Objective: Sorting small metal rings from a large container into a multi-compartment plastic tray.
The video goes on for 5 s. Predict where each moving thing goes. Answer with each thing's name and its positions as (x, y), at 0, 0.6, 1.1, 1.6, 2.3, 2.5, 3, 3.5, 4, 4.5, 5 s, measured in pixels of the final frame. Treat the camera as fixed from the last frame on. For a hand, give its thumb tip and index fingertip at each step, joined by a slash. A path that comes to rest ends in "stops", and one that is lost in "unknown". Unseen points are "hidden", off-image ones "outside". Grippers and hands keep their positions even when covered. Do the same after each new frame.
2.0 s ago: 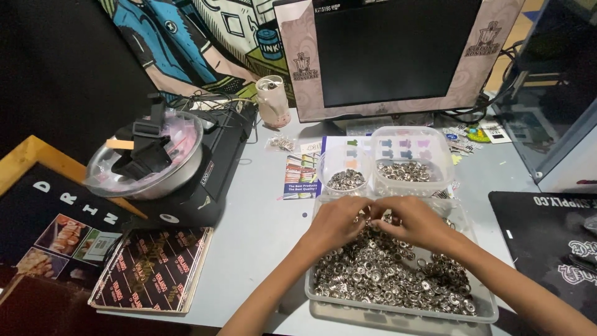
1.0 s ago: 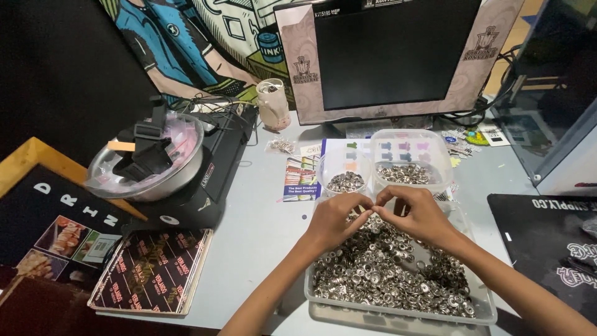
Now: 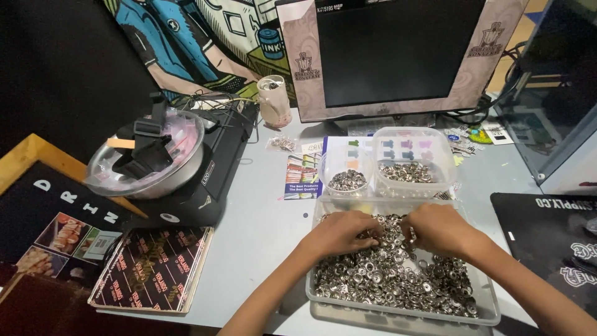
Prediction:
left hand: (373, 243)/(379, 235) (377, 234)/(380, 226) (377, 217)/(378, 208) (375, 211)/(372, 206) (345, 184)/(347, 179) (347, 185)/(348, 177) (349, 185)/(348, 178) (350, 186)/(350, 178) (379, 216)/(378, 205) (378, 213)/(380, 200) (376, 210)/(376, 201)
right hand: (413, 246)/(412, 240) (389, 230)/(387, 230) (382, 217)/(377, 216) (380, 212)/(377, 211) (396, 227)/(398, 227) (398, 228)/(400, 227) (410, 233)/(408, 232) (410, 242)/(409, 242) (380, 217)/(379, 214) (380, 216)/(377, 214) (377, 213)/(373, 209)

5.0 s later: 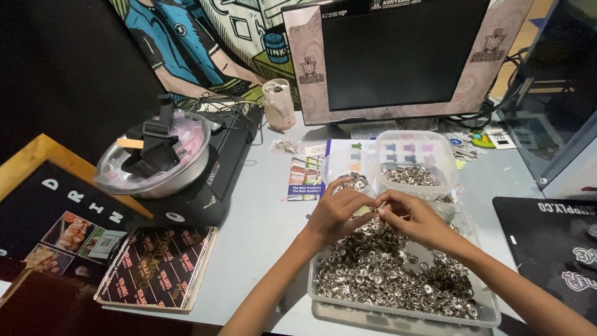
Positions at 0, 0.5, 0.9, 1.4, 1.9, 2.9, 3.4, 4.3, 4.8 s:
left hand: (379, 212)/(378, 204) (376, 212)/(374, 209) (376, 211)/(374, 209) (369, 202)/(371, 200) (349, 186)/(348, 177) (361, 195)/(360, 183) (363, 201)/(365, 197) (370, 207)/(367, 204) (371, 212)/(370, 209)
right hand: (379, 216)/(375, 211) (381, 216)/(373, 213) (380, 215)/(374, 212) (379, 214)/(374, 212) (376, 226)/(371, 222) (375, 301)/(351, 287) (421, 265)/(407, 273) (399, 292)/(387, 292) (427, 237)/(416, 245)

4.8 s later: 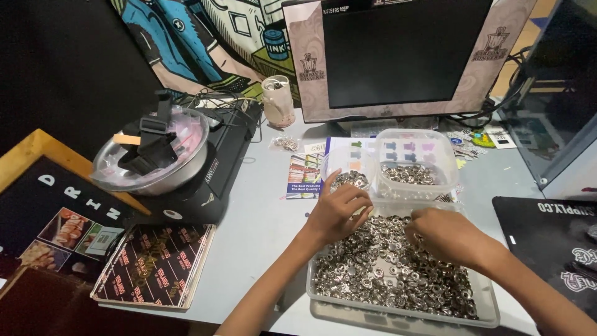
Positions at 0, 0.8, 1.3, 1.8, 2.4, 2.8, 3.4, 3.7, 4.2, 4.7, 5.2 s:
left hand: (372, 211)/(370, 208) (373, 215)/(375, 212) (373, 216)/(374, 214) (371, 211)/(375, 208) (376, 210)/(378, 204) (348, 184)/(348, 179) (355, 188)/(356, 182) (355, 190)/(358, 182) (355, 190)/(359, 182) (356, 192)/(360, 185) (374, 210)/(376, 201)
right hand: (427, 237)/(416, 245) (392, 233)/(377, 223) (389, 244)/(381, 242) (379, 232)/(375, 228) (384, 211)/(382, 208) (379, 212)/(374, 209) (389, 244)/(374, 237) (385, 243)/(374, 235) (390, 245)/(376, 238) (387, 243)/(377, 239) (379, 211)/(374, 209)

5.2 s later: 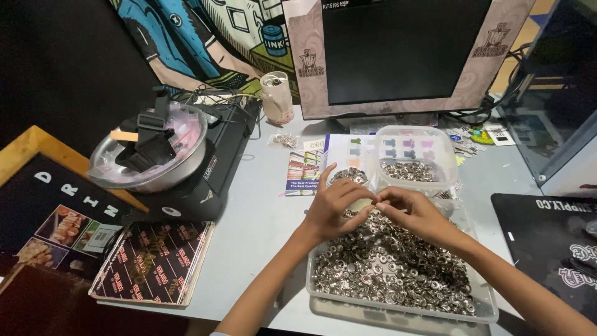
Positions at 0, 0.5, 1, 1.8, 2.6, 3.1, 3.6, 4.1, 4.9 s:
left hand: (373, 207)/(375, 199) (352, 182)/(349, 177) (350, 181)/(344, 169) (372, 208)/(374, 203) (347, 181)/(347, 174) (347, 182)/(349, 175) (348, 184)/(352, 176) (348, 185)/(353, 177) (368, 205)/(376, 197)
right hand: (378, 208)/(373, 206) (383, 214)/(380, 213) (391, 243)/(396, 238) (380, 211)/(376, 199) (379, 243)/(376, 236) (389, 247)/(380, 237) (383, 254)/(354, 248) (386, 257)/(376, 248) (379, 218)/(375, 210)

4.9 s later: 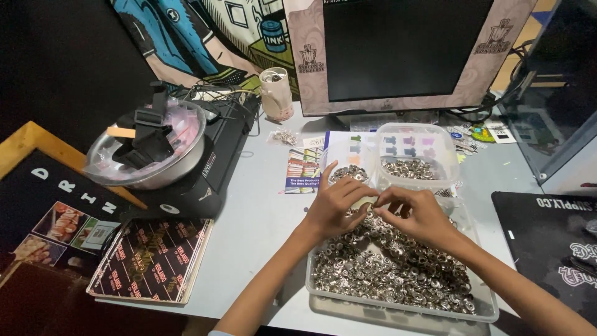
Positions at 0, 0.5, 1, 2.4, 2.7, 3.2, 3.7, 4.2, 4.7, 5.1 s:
left hand: (368, 203)/(377, 195) (362, 190)/(366, 186) (347, 181)/(354, 172) (373, 204)/(373, 200) (341, 173)/(339, 166) (364, 199)/(373, 195) (367, 227)/(368, 223) (358, 237)/(364, 235) (356, 236)/(359, 233) (356, 235)/(360, 233)
right hand: (380, 216)/(376, 208) (378, 207)/(381, 189) (375, 239)/(365, 227) (382, 207)/(377, 205) (392, 209)/(387, 204) (391, 236)/(378, 231) (396, 238)/(390, 232) (397, 240)/(389, 229) (391, 239)/(387, 233) (391, 240)/(384, 231)

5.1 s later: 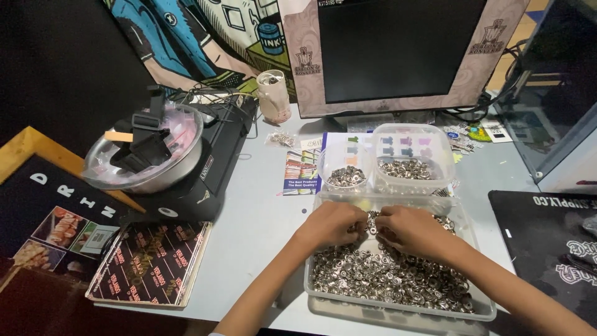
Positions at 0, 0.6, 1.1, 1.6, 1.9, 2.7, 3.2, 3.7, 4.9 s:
small round clear plastic tub of metal rings: (346, 170) (346, 168) (347, 158) (350, 155) (351, 156) (353, 155) (356, 157) (356, 157) (340, 163)
left hand: (354, 236)/(357, 233) (347, 191)/(346, 188) (346, 187)/(346, 191) (349, 185)/(348, 194) (350, 185)/(347, 193) (352, 187)/(352, 189) (350, 186)/(349, 190) (352, 186)/(349, 195) (332, 191)/(332, 194)
right hand: (389, 240)/(381, 231) (385, 245)/(374, 244) (386, 251)/(380, 248) (382, 257)/(377, 250) (387, 266)/(381, 258) (389, 274)/(391, 263) (382, 269)/(388, 263) (373, 195)/(371, 191) (340, 171)/(336, 169)

